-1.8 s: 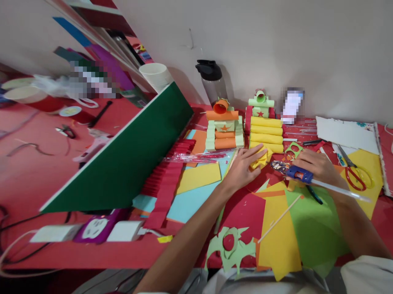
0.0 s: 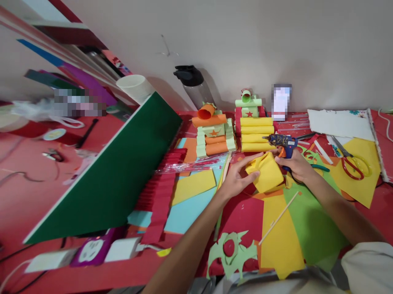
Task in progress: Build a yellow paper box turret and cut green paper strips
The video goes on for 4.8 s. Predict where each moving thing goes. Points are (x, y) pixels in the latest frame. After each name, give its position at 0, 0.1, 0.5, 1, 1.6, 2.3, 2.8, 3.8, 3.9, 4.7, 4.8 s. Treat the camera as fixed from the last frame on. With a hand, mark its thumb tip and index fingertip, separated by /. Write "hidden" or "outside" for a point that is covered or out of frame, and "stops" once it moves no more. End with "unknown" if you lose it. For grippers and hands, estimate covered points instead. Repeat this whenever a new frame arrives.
yellow paper box: (265, 172) (265, 172) (266, 172) (260, 163) (257, 161) (250, 152) (262, 165) stops
blue hot glue gun: (284, 143) (284, 143) (284, 143) (283, 146) (280, 158) (304, 130) (307, 138) (300, 148) stops
left hand: (261, 171)/(263, 155) (260, 170)/(261, 154) (261, 171)/(264, 155) (251, 159)/(247, 142) (252, 159)/(250, 144) (248, 166)/(255, 156) (255, 174)/(266, 163) (257, 175)/(257, 166) stops
right hand: (271, 162)/(272, 154) (271, 163)/(272, 153) (270, 159)/(271, 153) (270, 166)/(270, 152) (265, 167)/(273, 158) (293, 144)/(298, 145) (301, 151)/(314, 150) (264, 173)/(259, 171) (264, 173)/(259, 172) (266, 174)/(260, 174) (266, 176)/(260, 178)

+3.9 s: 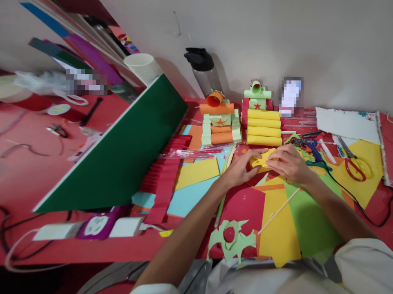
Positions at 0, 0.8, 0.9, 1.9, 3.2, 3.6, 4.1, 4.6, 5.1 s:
blue hot glue gun: (309, 145) (309, 145) (309, 145) (309, 145) (309, 145) (313, 145) (319, 138) (329, 146) (290, 170)
left hand: (260, 168)/(262, 160) (258, 167)/(262, 159) (259, 167)/(262, 159) (260, 167)/(265, 161) (256, 160)/(261, 154) (255, 160)/(259, 156) (256, 160)/(260, 155) (256, 160)/(258, 151) (257, 160)/(259, 151)
right hand: (268, 167)/(264, 166) (270, 167)/(264, 168) (271, 169)/(264, 171) (270, 164)/(266, 160) (299, 144)/(308, 149) (308, 146)/(319, 154) (317, 147)/(322, 149) (317, 157)/(313, 150) (288, 166)/(290, 166)

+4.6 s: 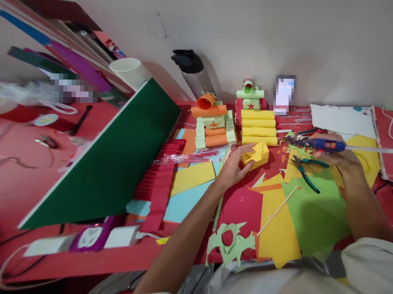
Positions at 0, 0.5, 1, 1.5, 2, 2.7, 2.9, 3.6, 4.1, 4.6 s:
blue hot glue gun: (319, 145) (283, 171) (274, 174) (283, 176) (288, 171) (288, 170) (287, 171) (289, 174) (295, 152) (314, 132)
left hand: (252, 161)/(254, 152) (252, 161)/(254, 152) (253, 161)/(255, 153) (253, 161)/(255, 154) (253, 161)/(255, 155) (253, 161)/(255, 154) (252, 161)/(255, 155) (253, 161)/(255, 154) (253, 162)/(259, 157) (252, 164)/(259, 158)
right hand: (312, 155)/(308, 147) (284, 165)/(286, 165) (285, 161)/(286, 167) (288, 164)/(290, 167) (288, 159)/(288, 164) (288, 157)/(291, 163) (287, 158)/(291, 165) (288, 159)/(292, 166) (290, 157)/(295, 158) (313, 143)/(316, 143)

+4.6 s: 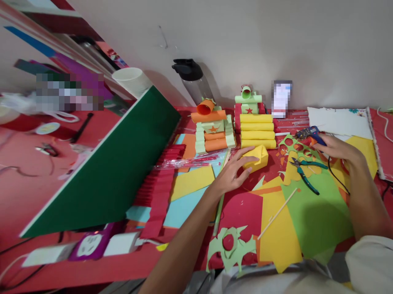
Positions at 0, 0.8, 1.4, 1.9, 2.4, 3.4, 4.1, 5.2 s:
blue hot glue gun: (311, 134) (299, 144) stops
left hand: (251, 168)/(258, 161) (249, 167)/(258, 160) (248, 168)/(257, 159) (248, 166)/(252, 158) (248, 167)/(253, 160) (254, 173)/(251, 148) (254, 167)/(247, 144) (258, 162)/(256, 152)
right hand: (311, 144)/(314, 144) (264, 159)/(260, 145) (258, 161)/(249, 148) (258, 162)/(251, 149) (259, 162)/(253, 156) (260, 162)/(256, 162) (267, 144)/(270, 139) (263, 169)/(261, 155)

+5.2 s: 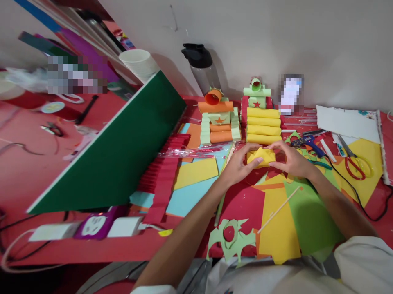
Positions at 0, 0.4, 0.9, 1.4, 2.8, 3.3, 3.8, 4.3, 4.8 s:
blue hot glue gun: (309, 142) (309, 142) (309, 142) (309, 142) (309, 142) (309, 142) (313, 141) (318, 135) (306, 145)
right hand: (268, 165)/(267, 151) (268, 165)/(266, 150) (269, 162)/(264, 147) (268, 164)/(264, 144) (265, 162)/(266, 140) (293, 150)/(295, 147) (309, 147)/(315, 148) (319, 140)/(319, 143) unknown

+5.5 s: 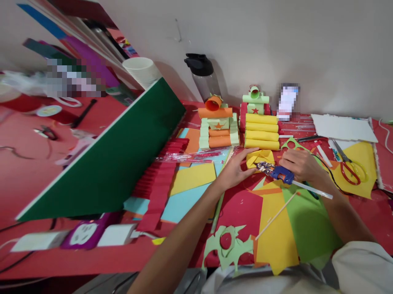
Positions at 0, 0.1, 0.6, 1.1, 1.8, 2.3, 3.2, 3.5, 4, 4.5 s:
blue hot glue gun: (278, 172) (276, 175) (277, 172) (274, 179) (269, 186) (287, 181) (289, 168) (289, 170) (272, 174) (278, 171)
right hand: (278, 169)/(281, 169) (277, 169)/(280, 170) (281, 164)/(284, 167) (286, 167)/(288, 171) (287, 171)/(287, 177) (285, 175)/(290, 171) (281, 169)/(291, 166) (285, 167)/(287, 164) (270, 172)/(279, 169) (276, 169)/(283, 168)

